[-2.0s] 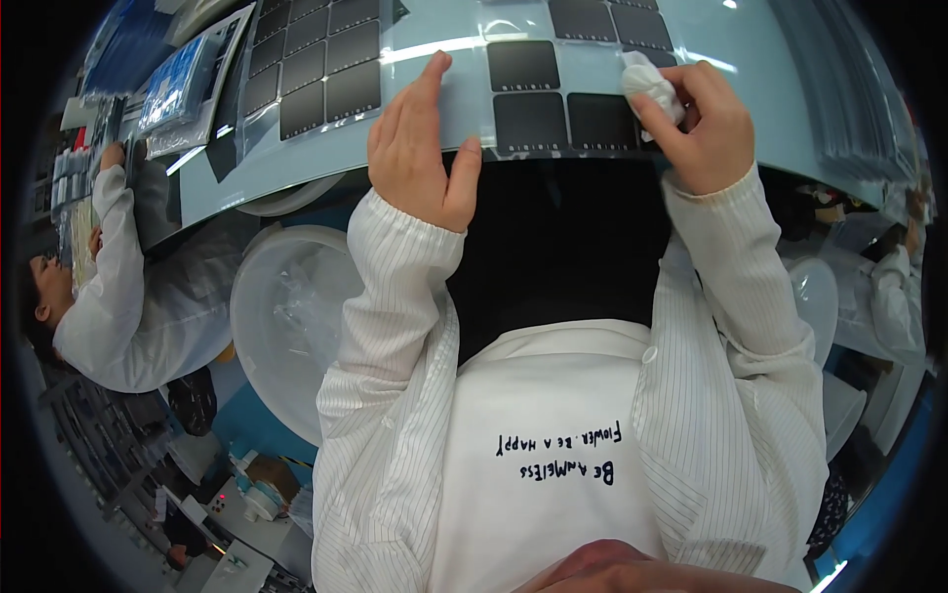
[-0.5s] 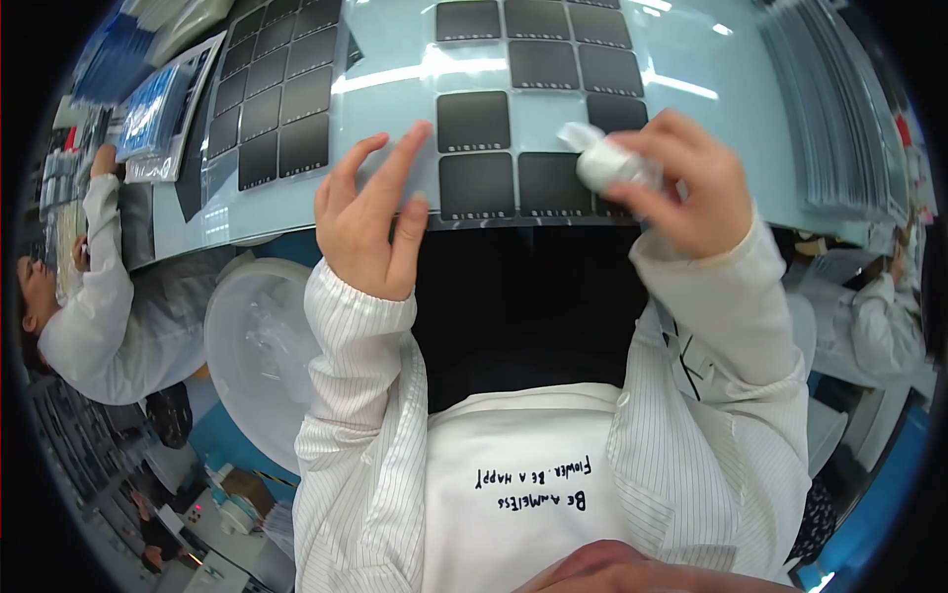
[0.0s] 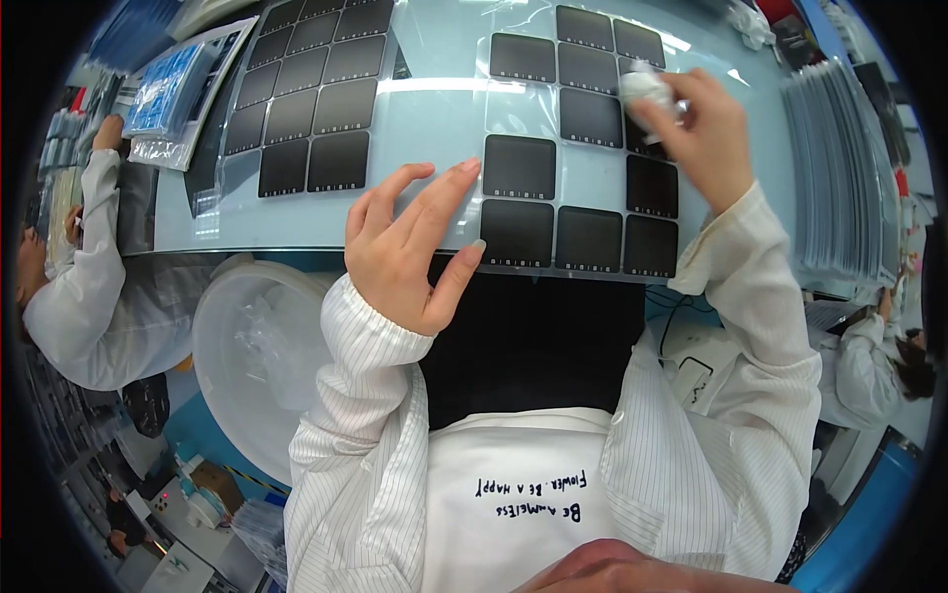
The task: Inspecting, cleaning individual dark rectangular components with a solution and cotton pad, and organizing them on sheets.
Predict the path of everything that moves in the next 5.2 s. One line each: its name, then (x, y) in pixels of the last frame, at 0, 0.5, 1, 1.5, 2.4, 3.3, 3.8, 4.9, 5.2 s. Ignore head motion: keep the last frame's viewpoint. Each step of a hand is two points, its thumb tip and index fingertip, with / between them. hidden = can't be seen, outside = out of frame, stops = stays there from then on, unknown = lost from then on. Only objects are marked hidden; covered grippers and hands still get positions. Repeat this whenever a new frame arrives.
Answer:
crumpled white wiping cloth: (649, 95) (733, 101) (756, 133) stops
clear sheet partly filled with dark panels: (585, 145) (585, 145) (585, 145) (583, 138) (544, 145) (485, 128) stops
single dark rectangular panel: (517, 233) (517, 233) (517, 233) (525, 240) (732, 128) (361, 118) (271, 146) (275, 152) (275, 152)
left hand: (464, 243)/(471, 171) (467, 235)/(436, 145) (487, 310)/(482, 303) (499, 277)/(516, 289) (500, 227)/(500, 244) (382, 283)/(379, 273) (361, 295)/(359, 292) (205, 201)/(206, 187) (227, 125)/(223, 119)
right hand: (640, 104)/(653, 81) (723, 114)/(739, 96) (652, 212)/(677, 134) (538, 287)/(544, 237) (777, 150)/(777, 135) (250, 191)/(249, 186) (254, 202)/(255, 198) (420, 221)/(388, 169) (590, 260)/(607, 191)

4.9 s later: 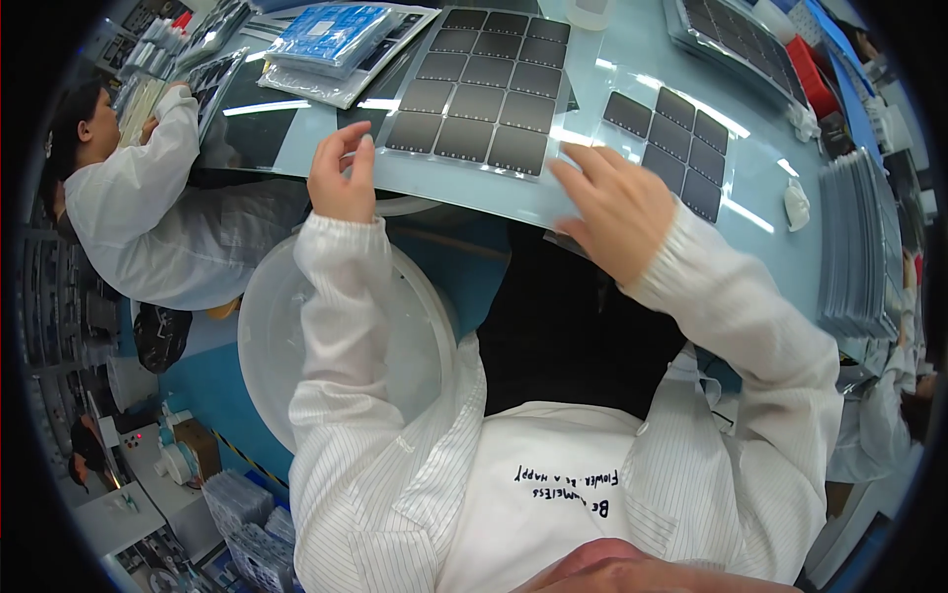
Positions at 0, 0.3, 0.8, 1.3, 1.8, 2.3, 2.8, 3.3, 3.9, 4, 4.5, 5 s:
clear sheet partly filled with dark panels: (670, 160) (670, 160) (667, 192) (635, 165) (563, 117) (529, 101) (496, 87) stops
single dark rectangular panel: (413, 132) (413, 132) (413, 132) (347, 183) (351, 239) (647, 260) (666, 304) (675, 326) (883, 315) (884, 314) hidden hidden
clear sheet filled with dark panels: (484, 86) (484, 86) (486, 83) (430, 124) (433, 167) (641, 149) (725, 220) (718, 242) (905, 254) (900, 251) (882, 244) (882, 244)
clear sheet filled with dark panels: (744, 44) (744, 44) (744, 44) (744, 44) (744, 44) (744, 44) (744, 44) (744, 44) (744, 44) (744, 44) (744, 44) (725, 31)
left hand: (362, 139)/(363, 129) (394, 87)/(378, 84) (413, 78)/(392, 86) (338, 119)/(350, 109) (309, 152)/(320, 116) (627, 70)/outside (663, 188)/(649, 142) (666, 226)/(649, 182) (668, 208)/(668, 175) (663, 211)/(665, 182) (659, 213)/(661, 186) (661, 223)/(670, 217)
right hand: (568, 218)/(560, 169) (677, 280)/(699, 228) (680, 278)/(705, 235) (652, 257)/(672, 201) (600, 199)/(620, 162) (701, 385)/(576, 302) (774, 345)/(765, 325) (780, 345)/(780, 315) (912, 339)/(918, 332) (910, 340)/(913, 337) (913, 322)/(923, 351) (746, 79)/(752, 61)

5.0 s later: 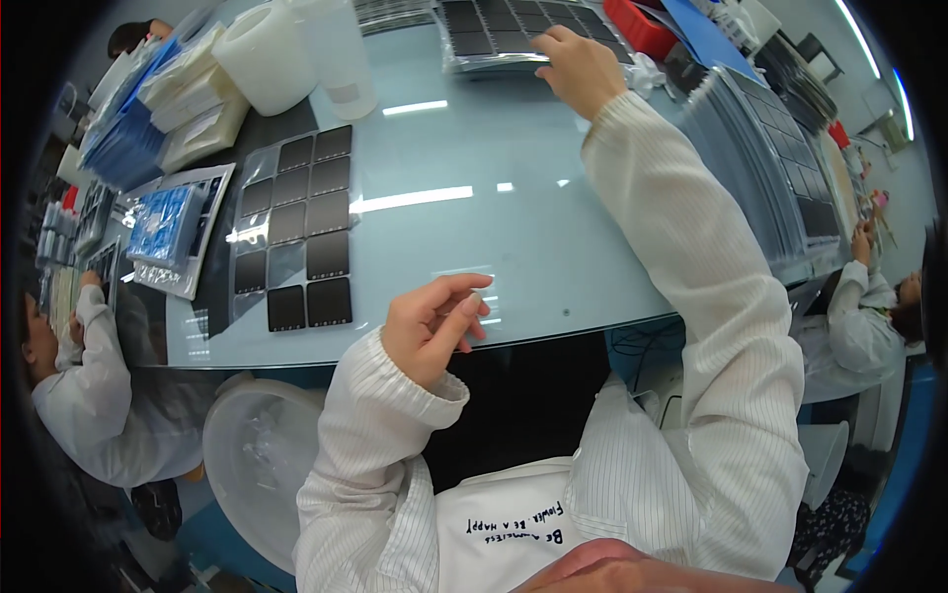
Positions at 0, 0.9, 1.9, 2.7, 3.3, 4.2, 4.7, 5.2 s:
clear sheet filled with dark panels: (521, 25) (491, 144) (558, 333) (554, 353) (541, 361) (511, 369) (536, 342) (533, 327)
left hand: (469, 301)/(483, 285) (423, 249)/(471, 251) (459, 384)/(406, 295) (453, 414)/(392, 322) (431, 414)/(357, 322) (395, 417)/(315, 320) (416, 408)/(409, 379) (410, 403)/(415, 399)
right hand: (540, 73)/(541, 49) (604, 143)/(574, 124) (659, 307)/(649, 288) (666, 327)/(655, 316) (656, 339)/(646, 340) (633, 358)/(626, 345) (679, 308)/(657, 295) (684, 291)/(679, 253)

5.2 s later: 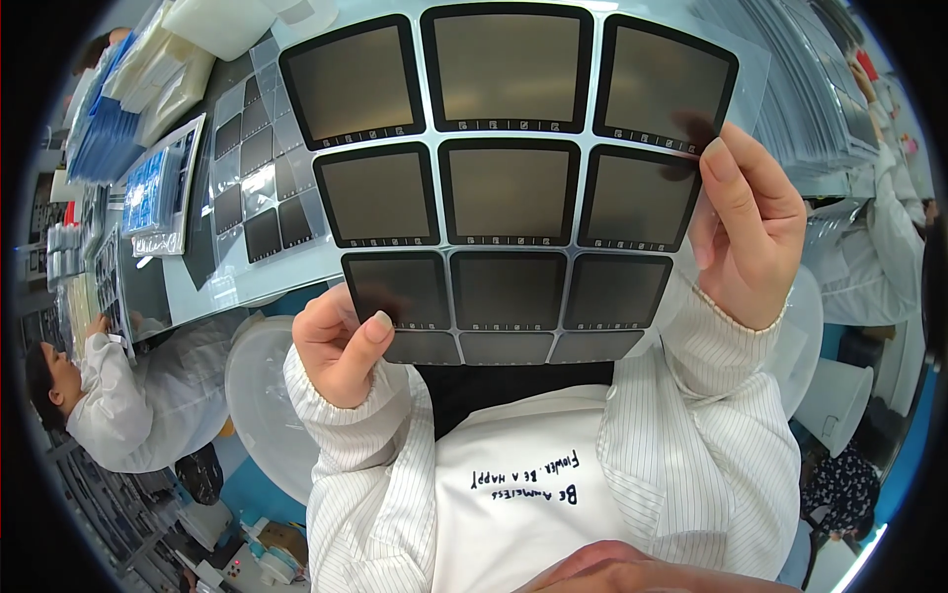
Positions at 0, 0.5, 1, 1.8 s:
clear sheet filled with dark panels: (508, 208) (552, 205) (594, 200) (628, 190)
left hand: (377, 318)/(388, 313) (414, 332)/(405, 346) (453, 337)/(465, 317) (487, 378)/(459, 384)
right hand: (713, 162)/(701, 112) (746, 168)/(736, 125) (765, 165)/(747, 124) (797, 153)/(774, 109)

